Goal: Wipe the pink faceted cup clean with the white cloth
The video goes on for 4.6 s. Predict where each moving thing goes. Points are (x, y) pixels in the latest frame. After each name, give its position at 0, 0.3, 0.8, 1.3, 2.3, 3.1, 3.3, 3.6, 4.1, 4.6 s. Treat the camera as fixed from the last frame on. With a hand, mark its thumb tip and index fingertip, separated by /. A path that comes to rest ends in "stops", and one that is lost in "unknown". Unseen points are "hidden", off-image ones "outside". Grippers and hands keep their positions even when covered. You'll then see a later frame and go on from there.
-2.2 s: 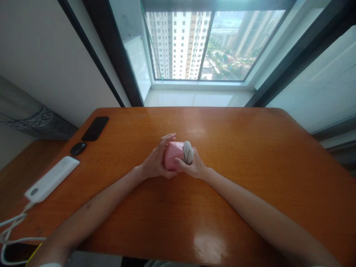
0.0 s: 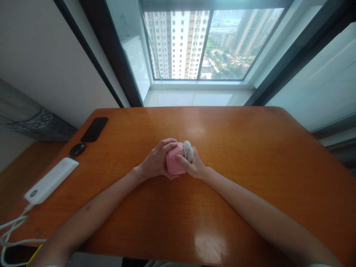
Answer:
left hand: (178, 177)/(177, 144) (179, 172)/(177, 142) (179, 176)/(178, 146) (180, 173)/(175, 139) (181, 172)/(175, 138) (181, 169)/(177, 142) (181, 174)/(176, 139) (180, 176)/(179, 144) stops

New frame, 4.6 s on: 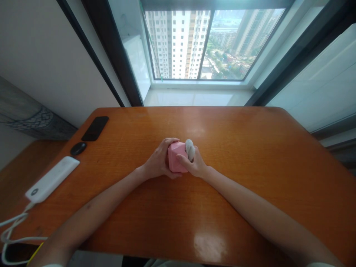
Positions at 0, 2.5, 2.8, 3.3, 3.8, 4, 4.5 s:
pink faceted cup: (177, 157) hidden (172, 158) (181, 141) stops
white cloth: (190, 150) (176, 150) (178, 148) (189, 134) (192, 129) (189, 131) (194, 128)
right hand: (175, 156)/(183, 158) (176, 158)/(174, 139) (177, 153)/(175, 139) (190, 138)/(188, 125) (190, 137)/(187, 122) (188, 138)/(186, 124) (193, 135)/(187, 125)

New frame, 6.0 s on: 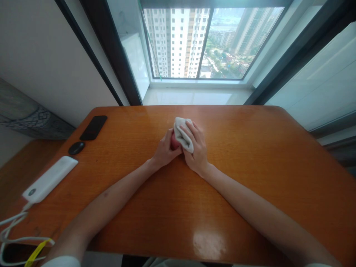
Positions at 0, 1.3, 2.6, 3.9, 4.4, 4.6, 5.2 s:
pink faceted cup: (176, 140) (177, 139) (180, 139) (182, 138) stops
white cloth: (184, 133) (186, 133) hidden hidden (196, 130) (179, 138) (196, 129)

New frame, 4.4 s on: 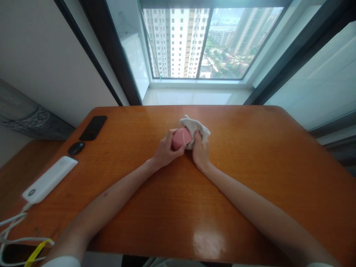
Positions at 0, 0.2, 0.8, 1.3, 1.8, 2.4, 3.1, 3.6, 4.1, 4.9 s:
pink faceted cup: (181, 138) (182, 138) (183, 137) (182, 139) (175, 144) (182, 138) (176, 143) hidden hidden hidden
white cloth: (195, 130) (179, 138) (196, 129) (193, 129) (181, 136) (196, 130) (182, 136) (175, 143) (177, 140) (179, 138)
left hand: (184, 146)/(180, 132) (184, 147)/(180, 138) (184, 146)/(180, 132) (183, 146)/(181, 132) (182, 150)/(179, 135) (184, 149)/(180, 132) (183, 150)/(180, 137) (180, 150)/(181, 144) (179, 150)/(179, 149) (182, 149)/(179, 140)
right hand: (196, 133)/(188, 124) (179, 147)/(173, 134) (199, 128)/(191, 131) (194, 136)/(191, 122) (180, 147)/(175, 131) (200, 128)/(190, 134) (182, 148)/(177, 132) (173, 156)/(166, 138) (176, 152)/(170, 137) (179, 148)/(174, 132)

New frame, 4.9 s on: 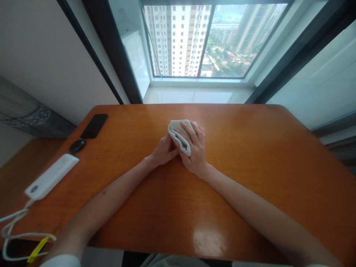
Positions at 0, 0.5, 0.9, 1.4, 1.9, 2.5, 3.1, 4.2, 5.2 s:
pink faceted cup: hidden (176, 141) (176, 140) (178, 138) (180, 138) (181, 137) (183, 136) (178, 140) (182, 136)
white cloth: (180, 136) (182, 134) (184, 132) (189, 130) (192, 129) (195, 128) (198, 128) (186, 131) (196, 128)
left hand: (183, 147)/(179, 138) (183, 147)/(180, 132) (184, 146)/(180, 135) (186, 147)/(180, 130) (186, 146)/(181, 130) (186, 147)/(181, 130) (186, 147)/(182, 130) (185, 147)/(181, 133) (185, 149)/(180, 130)
right hand: (180, 146)/(175, 130) (182, 144)/(178, 127) (184, 141)/(181, 125) (190, 136)/(191, 120) (192, 133)/(191, 121) (196, 130)/(189, 131) (201, 127)/(192, 134) (184, 141)/(182, 125) (199, 127)/(191, 134)

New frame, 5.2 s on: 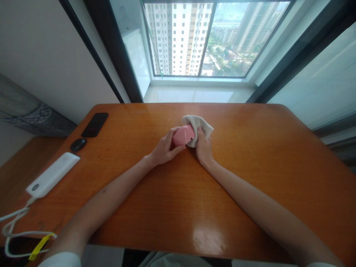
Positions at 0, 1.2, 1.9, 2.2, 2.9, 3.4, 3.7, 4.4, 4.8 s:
pink faceted cup: (183, 135) (172, 146) (180, 139) (183, 137) (178, 142) (175, 145) (177, 140) (182, 139) (182, 138)
white cloth: (197, 127) (180, 138) (193, 130) (196, 128) (178, 139) (180, 135) (187, 131) (196, 128) (194, 128)
left hand: (186, 148)/(181, 129) (185, 152)/(178, 146) (187, 148)/(184, 129) (187, 148)/(183, 129) (183, 146)/(177, 146) (185, 150)/(178, 145) (184, 148)/(181, 132) (186, 149)/(182, 129) (186, 178)/(188, 174)
right hand: (200, 126)/(192, 133) (178, 147)/(173, 133) (194, 132)/(188, 126) (200, 126)/(192, 131) (176, 152)/(169, 136) (179, 145)/(174, 130) (186, 137)/(183, 123) (198, 128)/(190, 131) (195, 129)/(188, 131)

